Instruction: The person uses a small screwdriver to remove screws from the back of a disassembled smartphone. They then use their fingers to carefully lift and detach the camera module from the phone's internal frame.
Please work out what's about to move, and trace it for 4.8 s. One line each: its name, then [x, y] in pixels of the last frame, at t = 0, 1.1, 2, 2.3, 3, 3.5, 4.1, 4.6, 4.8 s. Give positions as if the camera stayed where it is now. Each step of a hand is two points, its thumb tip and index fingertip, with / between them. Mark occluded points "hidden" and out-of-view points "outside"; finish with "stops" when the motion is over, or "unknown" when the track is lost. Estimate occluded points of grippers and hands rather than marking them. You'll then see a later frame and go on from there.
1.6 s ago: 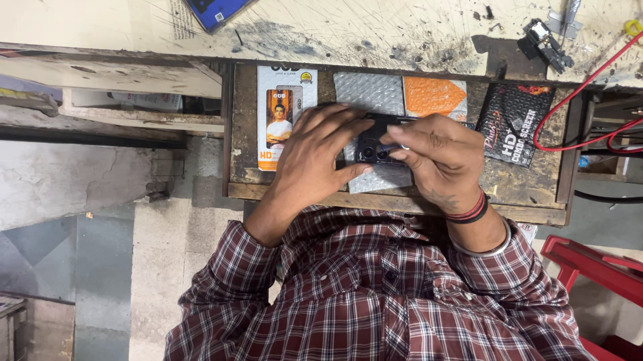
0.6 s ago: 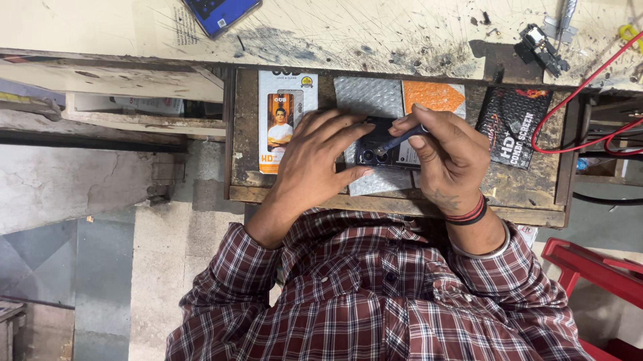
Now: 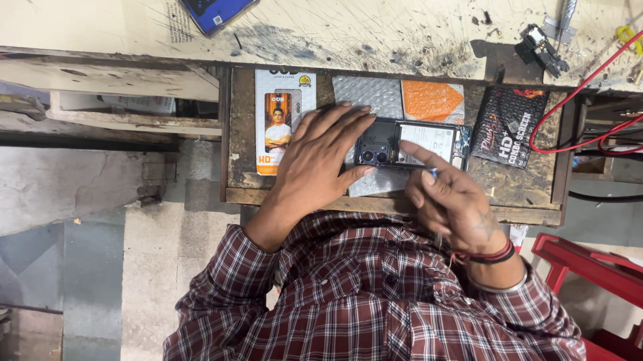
small blue screwdriver: [433, 178] [436, 195] [497, 156] [440, 156] [400, 141] hidden hidden hidden hidden
left hand: [373, 173]/[367, 113] [378, 174]/[374, 117] [365, 171]/[361, 114] [366, 170]/[362, 113] [363, 167]/[358, 111] [365, 169]/[359, 113] [364, 175]/[359, 117] [360, 179]/[354, 119] [359, 177]/[353, 119]
right hand: [427, 173]/[404, 149] [441, 177]/[409, 163] [532, 174]/[511, 157] [460, 168]/[454, 153] [423, 151]/[406, 138] [407, 151]/[419, 149] [400, 163]/[409, 160] [391, 161]/[407, 155] [397, 157]/[399, 145]

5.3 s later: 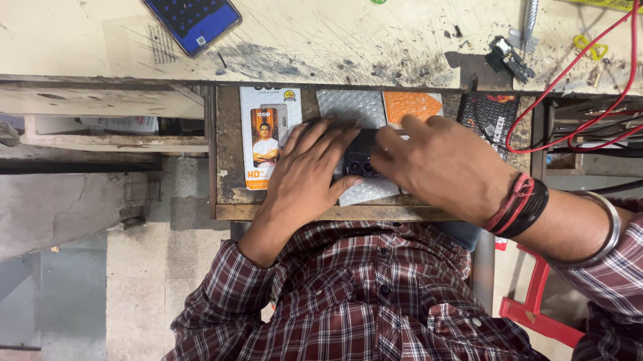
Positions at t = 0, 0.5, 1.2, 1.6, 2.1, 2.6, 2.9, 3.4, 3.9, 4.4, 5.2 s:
small blue screwdriver: hidden hidden hidden hidden [394, 150] [383, 159] [426, 154] [441, 154] [478, 150] [467, 157] [467, 157]
left hand: [361, 182]/[351, 128] [361, 181]/[350, 127] [362, 181]/[353, 127] [363, 180]/[354, 125] [365, 181]/[359, 129] [351, 164]/[353, 161] [296, 122]/[308, 123] [203, 25]/outside [363, 170]/[360, 128] [377, 178]/[375, 122] [372, 159]/[368, 100]
right hand: [404, 165]/[393, 151] [413, 162]/[395, 151] [414, 168]/[399, 158] [416, 159]/[416, 150] [434, 157]/[411, 143] [402, 167]/[399, 156] [443, 164]/[445, 157] [467, 165]/[470, 161] [489, 158]/[492, 152] [467, 168]/[468, 149] [425, 136]/[392, 126]

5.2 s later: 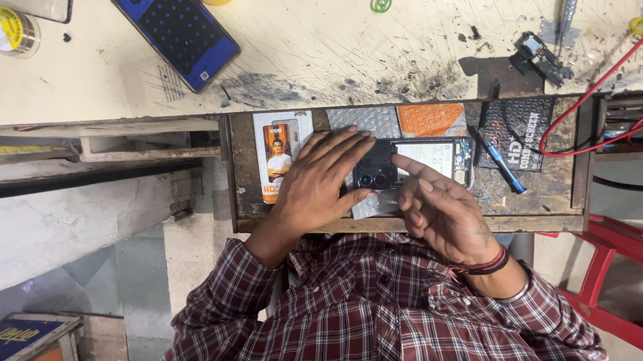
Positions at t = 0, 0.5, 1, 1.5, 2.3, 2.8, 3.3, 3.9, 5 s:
small blue screwdriver: [499, 162] [499, 162] [499, 162] [499, 162] [499, 162] [499, 162] [485, 161] [383, 158] hidden
black camera module cover: [375, 164] [377, 179] [377, 181] [375, 185] [375, 198] [360, 195] stops
left hand: [375, 198]/[369, 137] [382, 224]/[376, 167] [389, 222]/[381, 169] [381, 223]/[381, 170] [377, 230]/[377, 174] [375, 222]/[364, 163] [370, 213]/[359, 154] [366, 208]/[338, 142] [363, 215]/[331, 166]
right hand: [427, 180]/[396, 161] [430, 213]/[399, 189] [432, 214]/[401, 189] [422, 222]/[397, 193] [413, 236]/[393, 203] [450, 223]/[456, 202] [470, 180]/[482, 180] [381, 174]/[364, 166] [348, 187]/[357, 182]

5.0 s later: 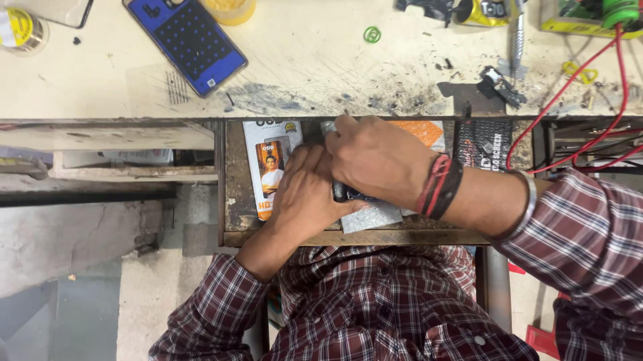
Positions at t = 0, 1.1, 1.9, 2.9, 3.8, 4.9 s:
small blue screwdriver: hidden hidden hidden [395, 171] [511, 196] [502, 193]
left hand: [364, 209]/[331, 155] [367, 213]/[337, 164] [369, 216]/[334, 151] [370, 217]/[351, 150] [223, 69]/[237, 46] [375, 204]/[375, 153]
right hand: [354, 166]/[363, 162] [364, 170]/[372, 163] [367, 168]/[368, 159] [404, 172]/[399, 160] [489, 183]/[496, 174] [402, 226]/[397, 180]

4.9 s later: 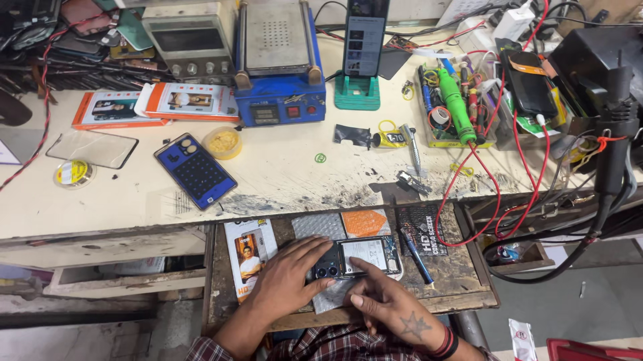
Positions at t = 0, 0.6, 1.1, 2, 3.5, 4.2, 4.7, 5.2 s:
opened smartphone with exposed battery: [354, 258] [354, 258] [354, 258] [354, 258] [357, 223] [354, 231] stops
black camera module cover: [325, 262] [326, 267] [264, 221] [203, 182] stops
left hand: [333, 283]/[328, 242] [333, 289]/[327, 242] [274, 242]/[261, 203] [273, 241]/[268, 219] [359, 235]/[359, 217] [352, 239]/[352, 222] stops
right hand: [354, 299]/[350, 262] [356, 294]/[342, 273] [387, 284]/[390, 259] [395, 285]/[394, 270] [371, 220]/[373, 204] [361, 218]/[366, 211] stops

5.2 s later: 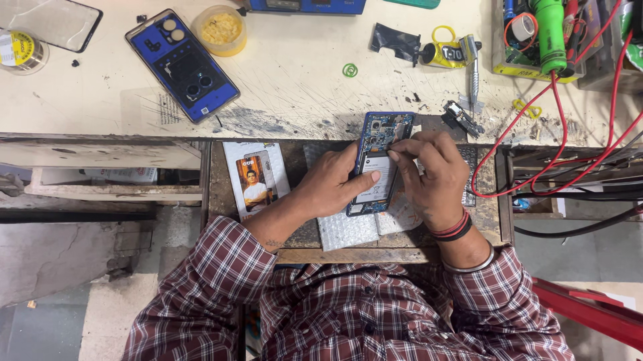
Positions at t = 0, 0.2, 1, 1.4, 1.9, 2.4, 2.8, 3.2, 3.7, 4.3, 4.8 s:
right hand: [394, 152]/[400, 146] [393, 154]/[397, 147] [392, 153]/[401, 149] [392, 155]/[401, 150] [391, 156]/[400, 152] [391, 157]/[401, 151] [389, 156]/[400, 149] [383, 158]/[388, 152] [382, 156]/[390, 153] [383, 156]/[395, 153] [383, 159]/[389, 155]

